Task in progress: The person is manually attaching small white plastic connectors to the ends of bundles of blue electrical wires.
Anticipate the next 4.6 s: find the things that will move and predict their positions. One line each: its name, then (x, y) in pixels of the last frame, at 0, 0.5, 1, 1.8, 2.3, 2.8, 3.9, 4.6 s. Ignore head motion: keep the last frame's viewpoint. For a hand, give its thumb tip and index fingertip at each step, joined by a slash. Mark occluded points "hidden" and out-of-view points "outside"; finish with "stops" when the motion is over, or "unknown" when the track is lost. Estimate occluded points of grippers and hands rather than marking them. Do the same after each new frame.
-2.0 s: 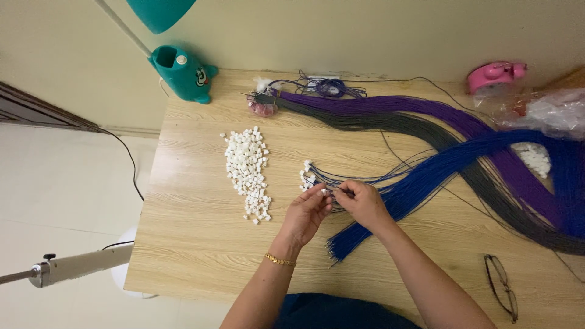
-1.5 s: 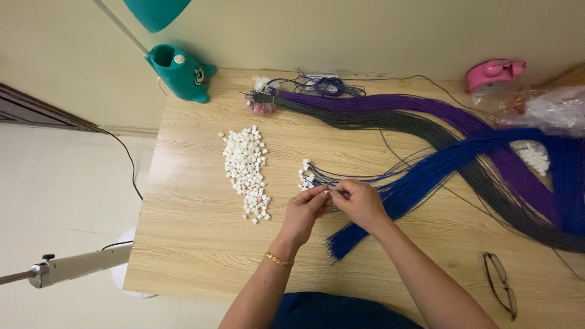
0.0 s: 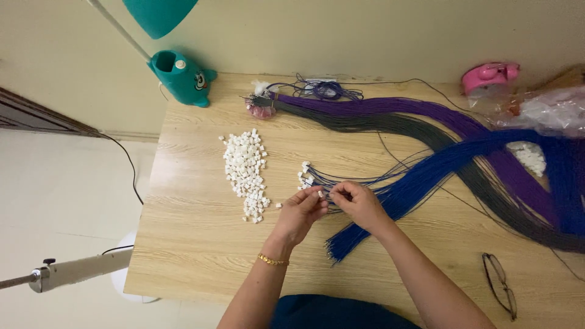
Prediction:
few thin blue wires: (340, 193) (342, 194) (341, 194) (339, 196) (327, 204) hidden hidden hidden
small bunch of blue wires: hidden hidden hidden hidden hidden (345, 244) (345, 197) (344, 199)
left hand: (315, 193)/(320, 190) (316, 195)/(324, 190) (316, 194)/(324, 190) (320, 195)/(326, 193) (295, 187)/(289, 174) (281, 211)/(280, 204) (321, 204)/(321, 200) (328, 202)/(329, 202)
right hand: (332, 195)/(334, 194) (334, 193)/(336, 195) (333, 194)/(335, 196) (329, 195)/(333, 197) (330, 214)/(330, 204) (340, 251)/(341, 242) (336, 199)/(337, 200) (335, 201)/(337, 199)

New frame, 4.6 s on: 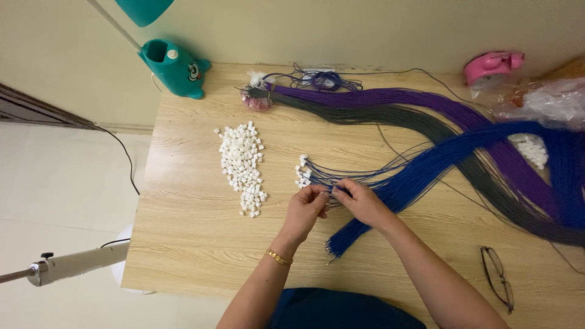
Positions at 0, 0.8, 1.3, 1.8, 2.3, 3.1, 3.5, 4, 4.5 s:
left hand: (326, 194)/(327, 194) (320, 193)/(323, 184) (318, 191)/(322, 184) (319, 192)/(323, 186) (324, 194)/(327, 190) (270, 199)/(267, 188) (269, 198)/(267, 193) (332, 199)/(327, 198) (324, 193)/(331, 188)

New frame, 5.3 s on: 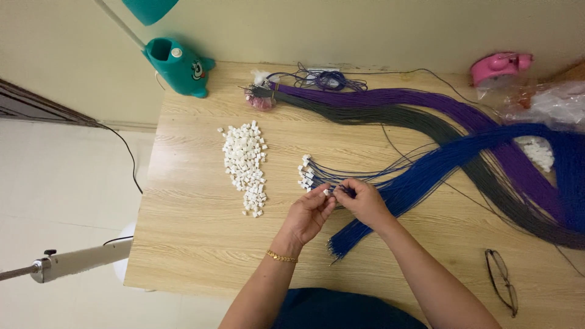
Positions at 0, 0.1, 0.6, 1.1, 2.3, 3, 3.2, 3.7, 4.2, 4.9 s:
small bunch of blue wires: (348, 191) (349, 191) (343, 193) (351, 185) (350, 187) (350, 190) (350, 189) (350, 189) (340, 188) (363, 181)
left hand: (320, 192)/(327, 186) (321, 193)/(328, 186) (325, 196)/(331, 190) (279, 193)/(276, 181) (322, 190)/(321, 185) (323, 192)/(325, 185) (321, 191)/(324, 185) (324, 193)/(327, 186) (323, 192)/(327, 187) (311, 188)/(314, 181)
right hand: (336, 191)/(338, 194) (336, 191)/(339, 194) (332, 194)/(337, 192) (340, 180)/(337, 182) (337, 187)/(339, 189) (338, 190)/(339, 191) (339, 189)/(339, 190) (338, 188)/(342, 192) (331, 187)/(337, 187) (354, 178)/(357, 170)

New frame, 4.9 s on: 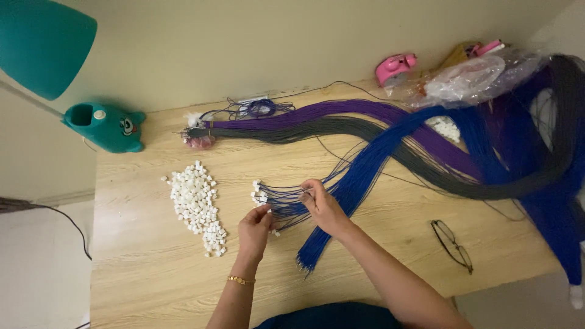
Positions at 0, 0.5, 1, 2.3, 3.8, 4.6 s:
small bunch of blue wires: (310, 195) (308, 203) (314, 207) (317, 200) (313, 201) (310, 203)
left hand: (269, 214)/(271, 208) (281, 211)/(279, 203) (294, 211)/(297, 213) (229, 242)/(228, 240) (281, 210)/(284, 203) (281, 211)/(285, 203)
right hand: (301, 194)/(303, 187) (296, 207)/(300, 204) (302, 211)/(302, 212) (306, 202)/(306, 200) (299, 204)/(300, 204) (296, 206)/(300, 207)

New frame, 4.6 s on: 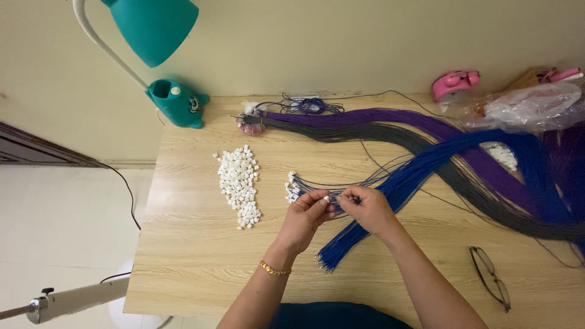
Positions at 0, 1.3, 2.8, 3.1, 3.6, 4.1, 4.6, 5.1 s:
left hand: (323, 201)/(328, 194) (260, 216)/(259, 209) (322, 196)/(328, 190) stops
right hand: (339, 199)/(341, 201) (332, 198)/(334, 191) (339, 195)/(341, 198) stops

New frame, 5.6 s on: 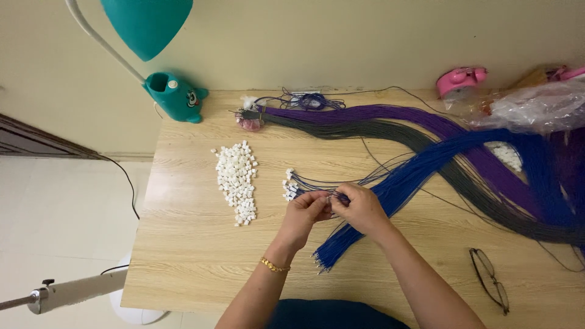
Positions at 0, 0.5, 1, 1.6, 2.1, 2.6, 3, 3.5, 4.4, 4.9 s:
small bunch of blue wires: (342, 197) (348, 185) (350, 189) (346, 192) (350, 195) (347, 197) (347, 198) (346, 198) (338, 196) (338, 195)
left hand: (323, 198)/(328, 196) (278, 203)/(273, 195) (253, 198)/(253, 198) (254, 200)/(253, 196) (319, 199)/(324, 194) stops
right hand: (332, 199)/(338, 201) (338, 184)/(335, 183) (338, 189)/(339, 188) (333, 193)/(333, 187) (336, 196)/(339, 197) (333, 198)/(335, 199) (333, 198)/(337, 202) (334, 198)/(337, 200) (330, 197)/(334, 196) (328, 197)/(332, 201)

